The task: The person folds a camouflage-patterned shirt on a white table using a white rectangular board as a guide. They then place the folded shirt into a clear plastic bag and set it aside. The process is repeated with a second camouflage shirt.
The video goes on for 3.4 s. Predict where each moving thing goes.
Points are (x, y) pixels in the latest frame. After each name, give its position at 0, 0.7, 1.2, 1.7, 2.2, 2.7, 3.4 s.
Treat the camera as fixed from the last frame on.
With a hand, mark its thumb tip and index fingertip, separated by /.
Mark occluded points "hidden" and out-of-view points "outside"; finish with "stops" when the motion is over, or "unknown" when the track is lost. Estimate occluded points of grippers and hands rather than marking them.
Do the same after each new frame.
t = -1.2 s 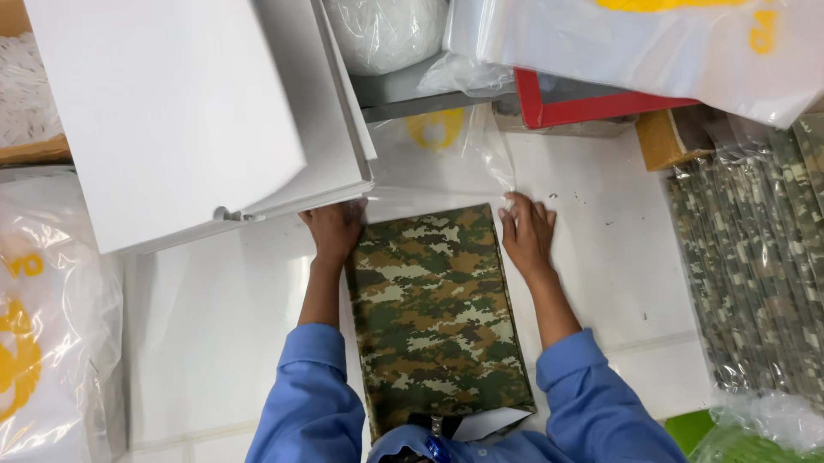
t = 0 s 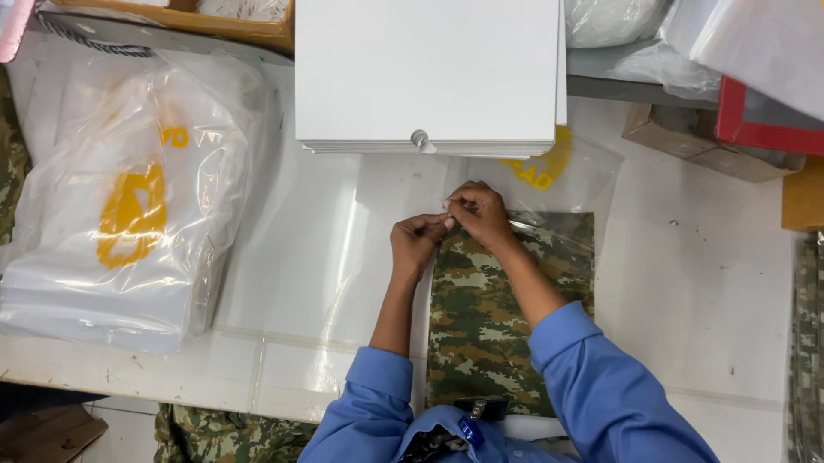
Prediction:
folded camouflage shirt: (510, 315) (510, 315) (478, 297) (502, 329) (502, 329) (572, 344) outside
clear plastic bag with yellow logo: (534, 180) (507, 189) (452, 197) (506, 288) (501, 342) (579, 356) outside
left hand: (455, 229)/(451, 225) (431, 265)/(430, 261) (402, 298)/(403, 293) (416, 376)/(415, 374) outside (515, 378)/(498, 371) outside
right hand: (449, 212)/(446, 213) (538, 272)/(561, 233) (558, 244)/(552, 243) (591, 397)/(587, 395) outside (654, 450)/(666, 414) outside

